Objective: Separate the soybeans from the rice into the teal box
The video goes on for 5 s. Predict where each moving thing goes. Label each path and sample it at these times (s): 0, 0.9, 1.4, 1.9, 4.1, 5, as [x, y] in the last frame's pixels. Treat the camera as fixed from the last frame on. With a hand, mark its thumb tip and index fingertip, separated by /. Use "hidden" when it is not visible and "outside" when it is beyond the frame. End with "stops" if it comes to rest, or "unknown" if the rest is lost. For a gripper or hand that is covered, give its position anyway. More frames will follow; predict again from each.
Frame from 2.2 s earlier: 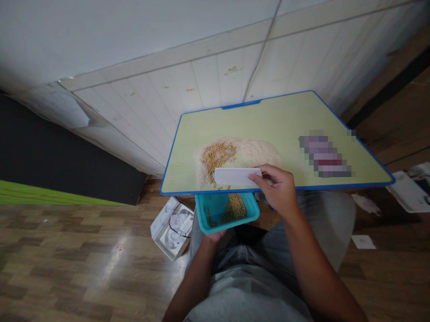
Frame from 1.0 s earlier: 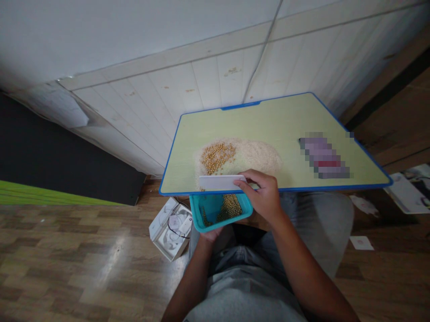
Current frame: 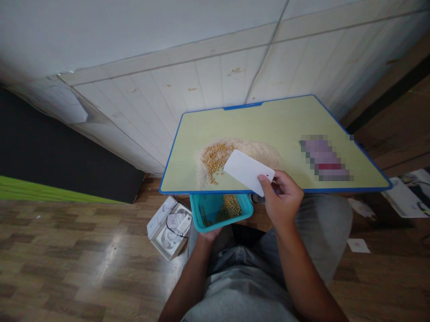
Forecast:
white plastic scraper card: [249, 172] [239, 177] [241, 178] [255, 172] [243, 180] [257, 166]
right hand: [258, 174]/[258, 178] [250, 180]/[249, 183] [251, 180]/[251, 184] [263, 176]/[263, 179] [256, 181]/[256, 186] [265, 169]/[265, 173]

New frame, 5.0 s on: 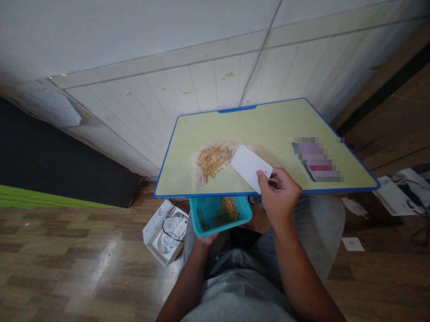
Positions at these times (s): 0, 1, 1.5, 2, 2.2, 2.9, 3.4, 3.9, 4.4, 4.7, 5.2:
white plastic scraper card: [251, 168] [265, 179] [271, 164] [266, 158] [253, 151] [249, 145] [259, 136] [254, 141] [247, 143] [241, 147] [242, 144]
right hand: [259, 172]/[260, 175] [278, 175]/[279, 180] [284, 162]/[287, 164] [274, 162]/[278, 161] [263, 153]/[264, 152] [262, 143]/[259, 145] [273, 139]/[271, 140] [270, 140]/[269, 142] [263, 146]/[260, 144] [257, 150]/[253, 148] [258, 146]/[254, 146]

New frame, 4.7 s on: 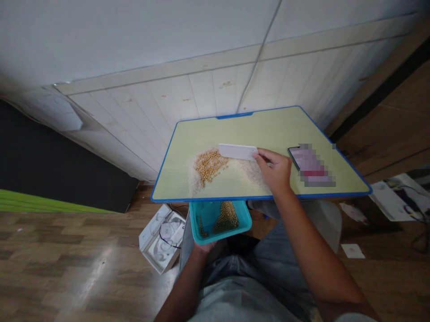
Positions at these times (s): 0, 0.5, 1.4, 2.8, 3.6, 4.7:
white plastic scraper card: [238, 152] [239, 150] [234, 156] [240, 154] [238, 162] [229, 161]
right hand: [253, 155]/[249, 153] [254, 152]/[250, 152] [250, 157]/[246, 155] [255, 157]/[249, 155] [252, 160]/[249, 161] [244, 163]/[241, 160]

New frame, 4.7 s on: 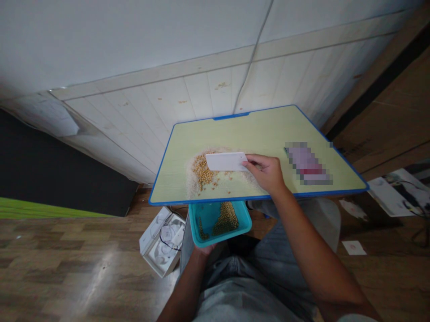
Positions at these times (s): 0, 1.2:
white plastic scraper card: [226, 162] [220, 174]
right hand: [241, 163]/[238, 161] [235, 169]/[231, 169]

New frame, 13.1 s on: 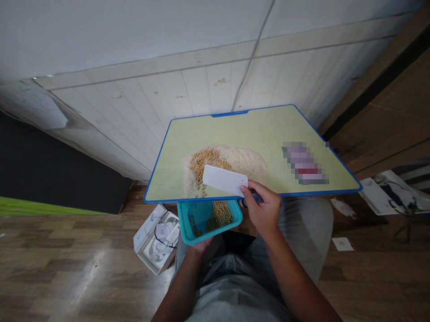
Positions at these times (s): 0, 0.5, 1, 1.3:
white plastic scraper card: [225, 180] [218, 178] [216, 182] [216, 184]
right hand: [242, 186]/[237, 185] [236, 181]/[230, 181] stops

